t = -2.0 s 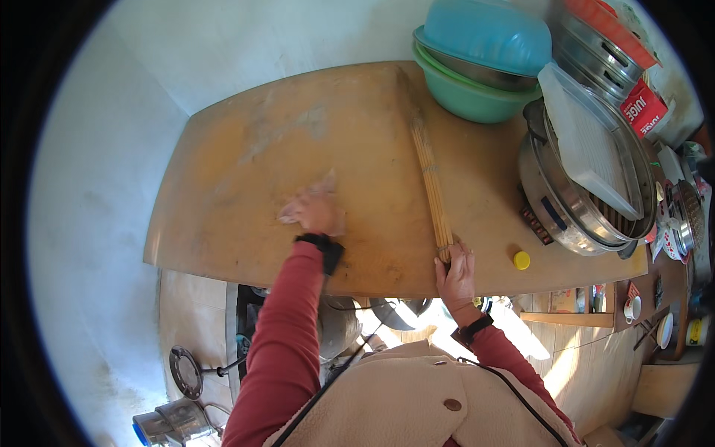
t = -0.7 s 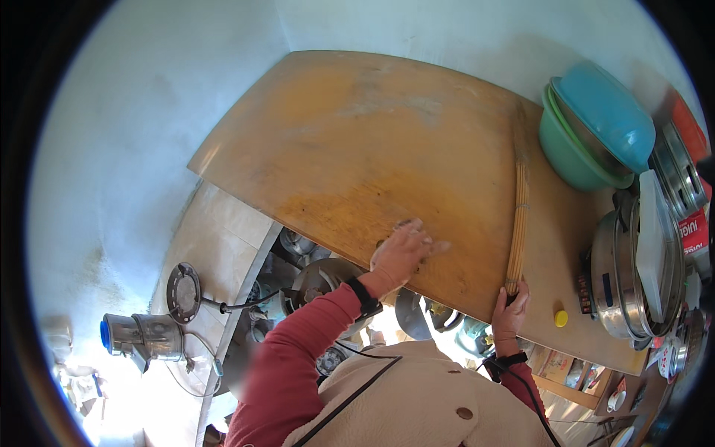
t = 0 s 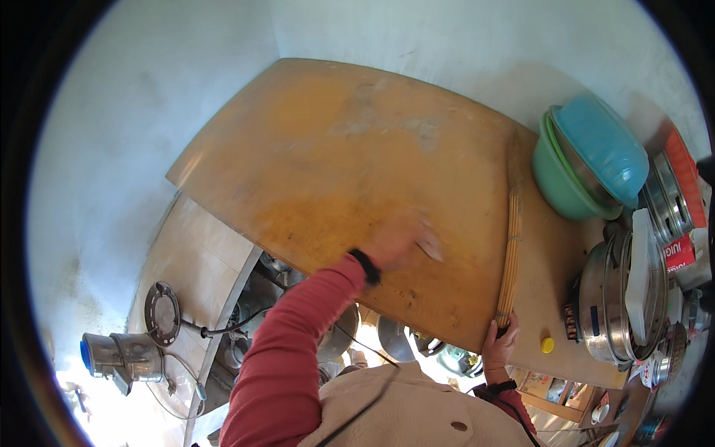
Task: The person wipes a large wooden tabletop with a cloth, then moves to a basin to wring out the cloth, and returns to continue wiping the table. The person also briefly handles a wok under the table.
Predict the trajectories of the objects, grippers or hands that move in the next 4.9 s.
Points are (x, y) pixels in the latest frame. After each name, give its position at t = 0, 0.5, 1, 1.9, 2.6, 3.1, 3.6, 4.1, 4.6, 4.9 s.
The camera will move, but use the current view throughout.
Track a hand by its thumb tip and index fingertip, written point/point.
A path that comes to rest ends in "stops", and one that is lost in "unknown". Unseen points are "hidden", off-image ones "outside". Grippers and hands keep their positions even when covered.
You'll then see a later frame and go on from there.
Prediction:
pink cleaning cloth: (422, 239) (426, 212) (317, 181) (316, 153) (259, 207) (284, 228) (304, 236) (379, 282) (399, 279) (487, 314)
long bamboo brush: (514, 235) (515, 234) (516, 235) (521, 228) (526, 234) (525, 235) (517, 230) (521, 217) (528, 225) (528, 225)
left hand: (406, 247)/(429, 239) (427, 212)/(437, 202) (343, 176)/(351, 165) (311, 150)/(319, 151) (261, 208)/(267, 197) (287, 242)/(290, 219) (312, 254)/(322, 244) (368, 269)/(376, 253) (401, 274)/(388, 245) (474, 327)/(485, 308)
right hand: (494, 324)/(511, 315) (496, 327)/(514, 318) (498, 329)/(515, 320) (504, 330)/(524, 321) (511, 326)/(527, 320) (511, 325)/(525, 316) (505, 321)/(521, 313) (521, 314)/(537, 304) (524, 342)/(534, 333) (520, 342)/(527, 333)

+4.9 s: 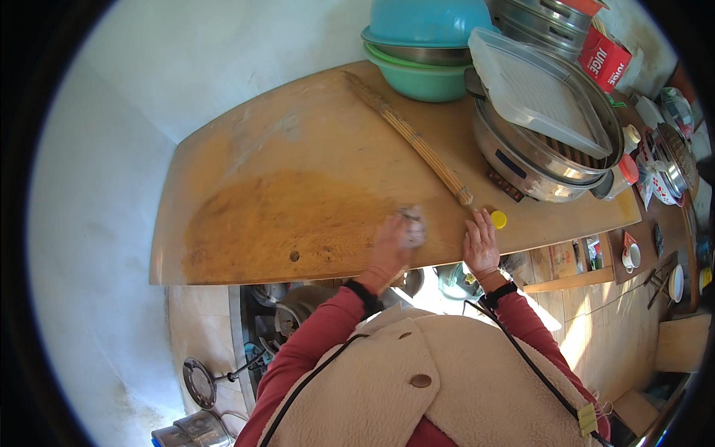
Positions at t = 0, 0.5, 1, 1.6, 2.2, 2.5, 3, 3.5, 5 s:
pink cleaning cloth: (410, 228) (319, 217) (362, 203) (366, 200) (366, 194) (364, 170) (360, 144) (313, 208) (252, 164)
left hand: (409, 246)/(407, 224) (314, 219)/(309, 203) (357, 213)/(354, 194) (328, 198)/(314, 188) (231, 297)/(226, 298) (208, 277)/(200, 279) unknown
right hand: (469, 235)/(469, 222) (465, 235)/(467, 222) (465, 235)/(466, 222) (464, 235)/(466, 221) (359, 222)/(364, 188) (357, 193)/(365, 169) (349, 157)/(361, 139) (319, 217)/(312, 201) (255, 171)/(255, 157)

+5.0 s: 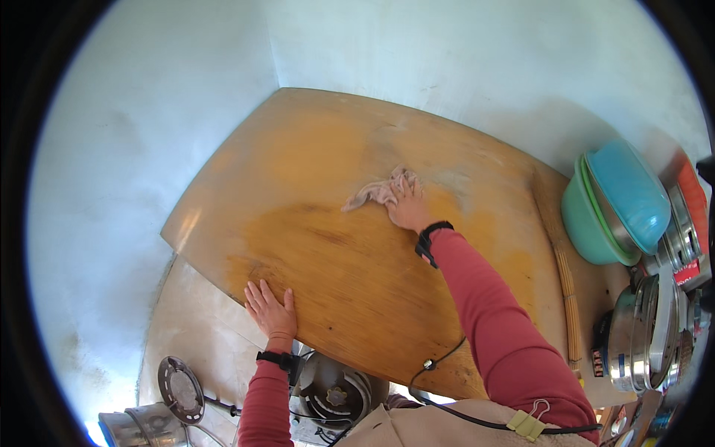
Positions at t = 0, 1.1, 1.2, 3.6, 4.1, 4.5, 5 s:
pink cleaning cloth: (385, 190) (468, 173) (460, 173) (303, 258) (311, 256) (259, 247) (233, 249)
right hand: (389, 204)/(394, 184) (451, 182)/(455, 165) (443, 181)/(447, 164) (317, 279)/(311, 254) (323, 278)/(315, 252) (269, 260)/(254, 240) (249, 262)/(232, 255)

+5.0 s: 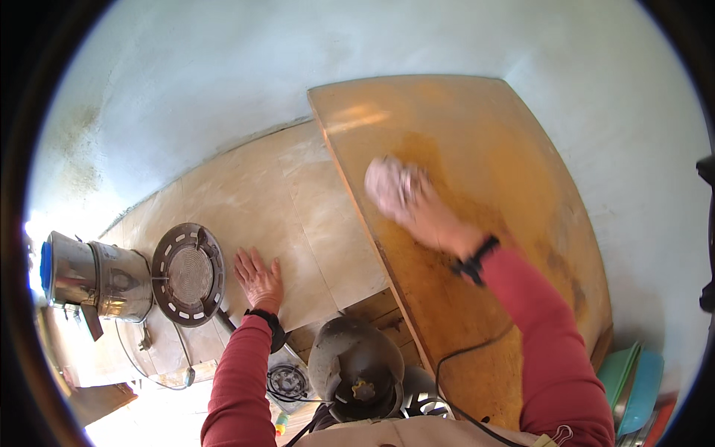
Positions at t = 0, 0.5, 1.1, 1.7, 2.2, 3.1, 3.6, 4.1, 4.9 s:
pink cleaning cloth: (392, 186) (328, 160) (314, 111) (440, 145) (372, 125) (413, 189) (441, 155) (469, 144) (489, 188)
right hand: (401, 214)/(389, 191) (337, 175)/(335, 147) (319, 119)/(322, 101) (441, 173)/(447, 155) (369, 143)/(373, 119) (427, 209)/(423, 182) (451, 177)/(458, 157) (469, 160)/(477, 144) (495, 212)/(503, 191)

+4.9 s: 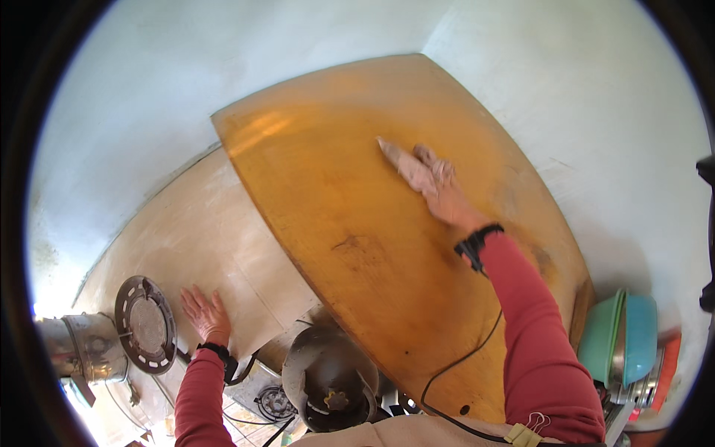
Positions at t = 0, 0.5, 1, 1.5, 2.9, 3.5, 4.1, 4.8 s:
pink cleaning cloth: (416, 168) (441, 150) (457, 147) (345, 130) (335, 143) (311, 92) (349, 82) (345, 107)
right hand: (427, 191)/(432, 167) (445, 170)/(455, 151) (450, 156)/(460, 139) (348, 142)/(349, 120) (342, 164)/(352, 129) (283, 104)/(292, 91) (344, 97)/(343, 85) (343, 125)/(343, 111)

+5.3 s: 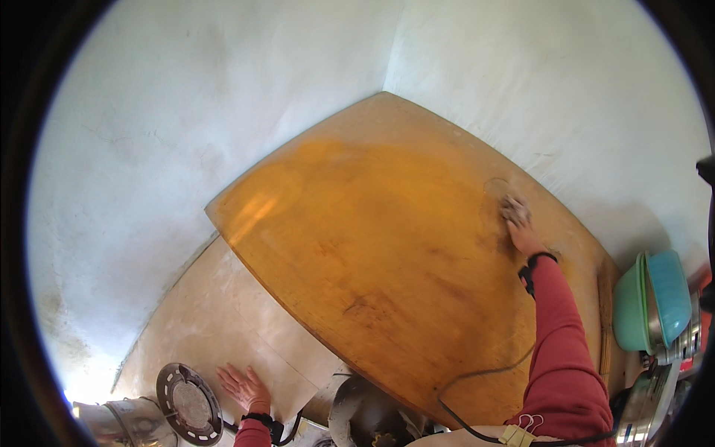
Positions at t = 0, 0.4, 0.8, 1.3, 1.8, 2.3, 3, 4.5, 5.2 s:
pink cleaning cloth: (514, 210) (478, 192) (495, 229) (552, 247) (554, 247) (545, 275) (546, 247) (579, 282) (573, 310)
left hand: (247, 369)/(225, 366) (247, 369)/(225, 366) (240, 364)/(220, 362) (241, 365)/(220, 362) (236, 364)/(217, 361) (234, 362)/(215, 358) (230, 361)/(210, 357) (235, 362)/(218, 356) (250, 367)/(239, 355)
right hand: (508, 226)/(503, 217) (457, 208)/(457, 196) (496, 259)/(491, 246) (532, 254)/(541, 242) (541, 261)/(550, 254) (533, 301)/(537, 286) (536, 260)/(542, 247) (567, 298)/(575, 290) (562, 325)/(570, 311)

